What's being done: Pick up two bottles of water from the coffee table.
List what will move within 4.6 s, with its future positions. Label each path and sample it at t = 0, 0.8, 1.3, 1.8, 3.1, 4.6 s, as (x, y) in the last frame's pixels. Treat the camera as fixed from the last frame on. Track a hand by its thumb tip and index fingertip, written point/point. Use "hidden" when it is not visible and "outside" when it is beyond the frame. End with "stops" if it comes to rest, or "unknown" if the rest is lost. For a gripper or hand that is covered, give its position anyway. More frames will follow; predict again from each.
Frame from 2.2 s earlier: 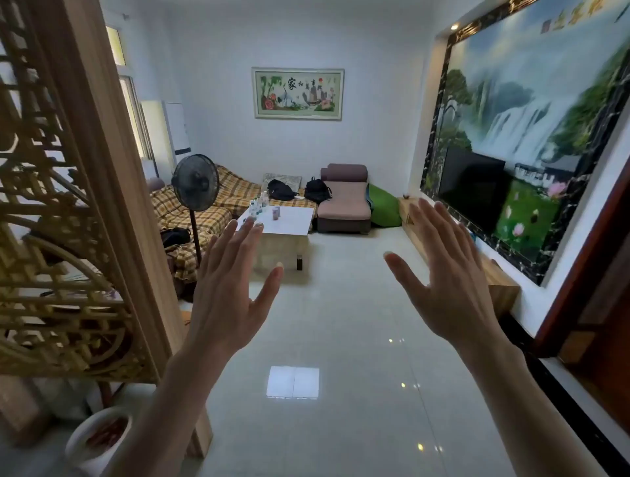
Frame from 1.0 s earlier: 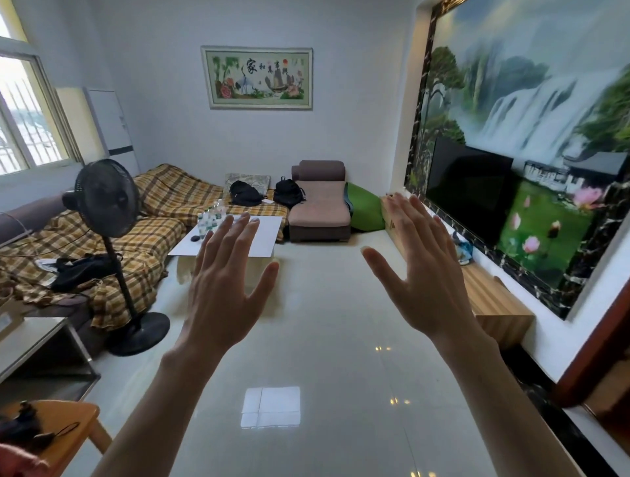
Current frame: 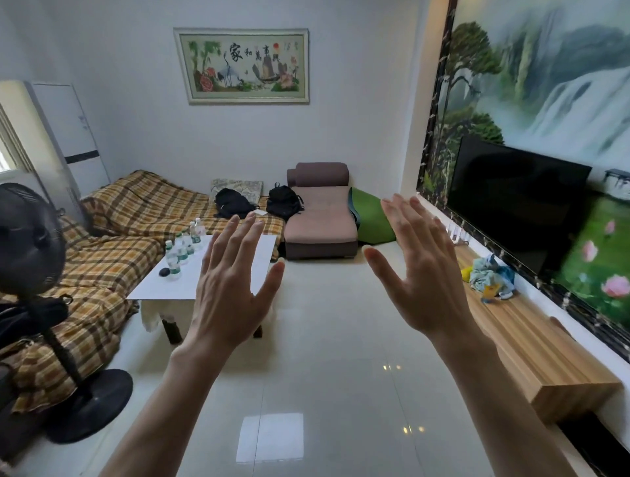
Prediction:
left hand: (278, 258)/(259, 219) (304, 175)/(292, 159) (295, 158)/(288, 145) (305, 152)/(300, 141) (265, 141)/(257, 136) (208, 174)/(198, 174)
right hand: (370, 245)/(388, 200) (340, 165)/(349, 147) (320, 148)/(329, 135) (326, 144)/(333, 133) (280, 133)/(281, 125) (213, 166)/(206, 161)

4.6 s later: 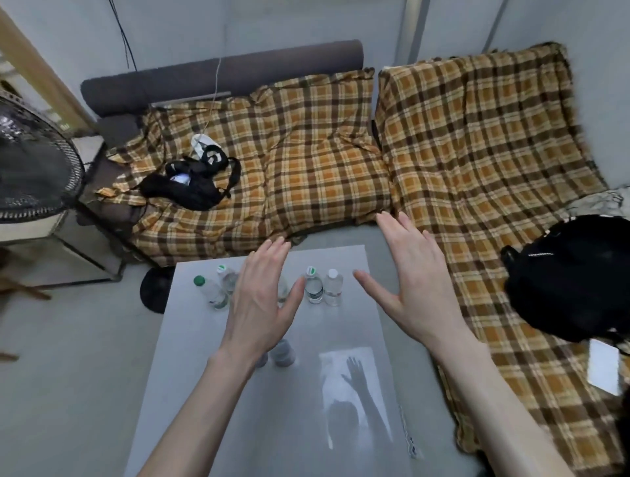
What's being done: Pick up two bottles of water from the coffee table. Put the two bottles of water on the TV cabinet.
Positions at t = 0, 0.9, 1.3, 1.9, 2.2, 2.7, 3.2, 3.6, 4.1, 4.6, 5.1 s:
clear water bottle with white cap and red label: (334, 286) (334, 286) (332, 288) (353, 283) (350, 294) (202, 368) outside hidden hidden hidden hidden
water bottle with white-and-green cap and dark green label: (313, 285) (313, 285) (316, 292) (315, 299) (298, 313) (143, 452) outside hidden hidden hidden hidden
left hand: (299, 276)/(286, 244) (314, 277)/(312, 257) (312, 285)/(312, 278) (315, 288)/(307, 283) (297, 300)/(280, 297) (106, 442)/(76, 475) outside unknown
right hand: (361, 268)/(385, 218) (330, 275)/(331, 252) (330, 282)/(337, 277) (347, 276)/(357, 274) (339, 275)/(349, 270) (170, 368)/(187, 347) outside unknown

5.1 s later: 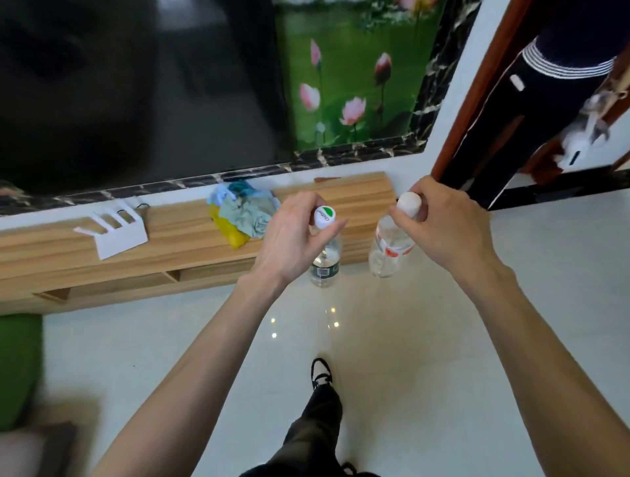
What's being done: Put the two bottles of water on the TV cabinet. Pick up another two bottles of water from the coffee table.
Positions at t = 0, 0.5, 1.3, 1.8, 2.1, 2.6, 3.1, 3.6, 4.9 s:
clear water bottle with white cap and red label: (393, 239) (334, 161) (353, 109) (338, 131) (331, 150) (327, 162) (324, 166) (325, 159) hidden
water bottle with white-and-green cap and dark green label: (326, 250) (295, 178) (322, 121) (320, 138) (317, 154) (315, 165) (313, 171) (313, 161) hidden
left hand: (341, 218)/(320, 218) (306, 154)/(290, 155) (326, 109)/(315, 108) (321, 133)/(315, 130) (318, 151)/(313, 148) (314, 165)/(312, 160) (312, 171)/(310, 164) (315, 163)/(308, 156) (78, 156)/(5, 154)
right hand: (391, 208)/(412, 203) (333, 143)/(350, 137) (348, 101)/(357, 97) (337, 128)/(341, 124) (332, 149)/(335, 144) (328, 162)/(328, 157) (326, 164)/(324, 160) (328, 158)/(329, 146) (124, 97)/(87, 48)

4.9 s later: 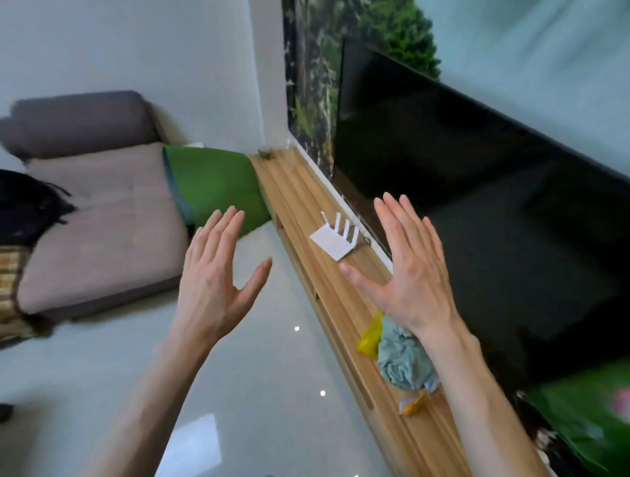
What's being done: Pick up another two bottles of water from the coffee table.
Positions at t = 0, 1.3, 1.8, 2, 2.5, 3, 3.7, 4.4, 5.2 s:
left hand: (265, 257)/(239, 214) outside outside outside unknown
right hand: (346, 260)/(382, 199) outside outside outside outside outside outside outside outside

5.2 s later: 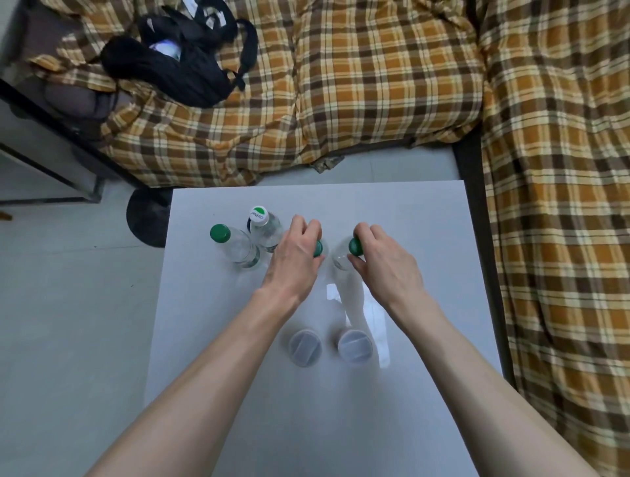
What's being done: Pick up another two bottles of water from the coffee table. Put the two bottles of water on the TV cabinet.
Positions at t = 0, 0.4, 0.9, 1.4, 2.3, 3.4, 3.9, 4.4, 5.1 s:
clear water bottle with green cap: (348, 255) (380, 262) (406, 317) outside hidden hidden hidden hidden hidden
clear water bottle with green cap: (317, 252) (314, 266) (270, 365) outside hidden hidden hidden hidden hidden
left hand: (318, 258)/(314, 244) (312, 253)/(297, 240) (265, 385)/(203, 421) unknown
right hand: (351, 253)/(362, 244) (389, 259)/(409, 253) (461, 371)/(516, 348) unknown

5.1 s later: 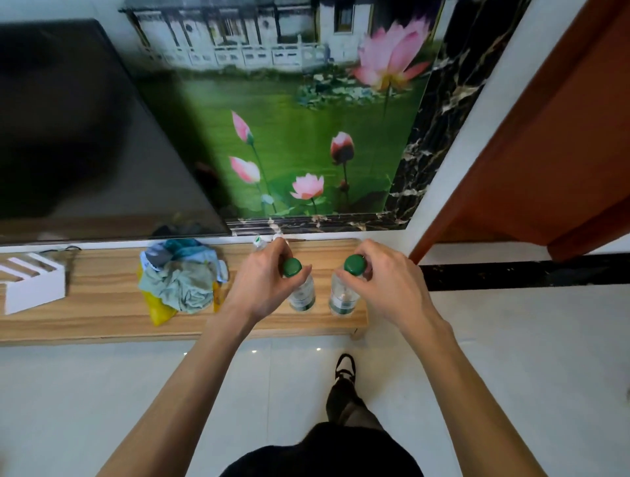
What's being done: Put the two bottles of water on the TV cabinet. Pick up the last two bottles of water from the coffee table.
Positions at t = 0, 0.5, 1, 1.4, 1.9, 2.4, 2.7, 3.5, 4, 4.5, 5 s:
clear water bottle with green cap: (348, 287) (335, 244) (327, 246) (325, 245) (313, 248) (311, 250) (312, 250) (312, 251) (312, 251) (312, 251) hidden
clear water bottle with green cap: (299, 286) (304, 243) (306, 236) (302, 243) (298, 243) (298, 248) (298, 246) (295, 250) (295, 250) (295, 250) hidden
left hand: (308, 266)/(285, 263) (310, 231)/(294, 225) (311, 228)/(300, 224) (306, 236)/(299, 231) (300, 239)/(294, 234) (298, 240)/(294, 237) (297, 238)/(293, 233) (289, 234)/(281, 224) (249, 228)/(218, 205) (34, 322)/outside unknown
right hand: (337, 270)/(359, 265) (331, 228)/(341, 221) (323, 233)/(331, 229) (322, 238)/(327, 231) (312, 238)/(314, 232) (309, 241)/(310, 235) (309, 243)/(310, 236) (305, 228)/(309, 210) (279, 207)/(281, 160) (81, 260)/(41, 171) unknown

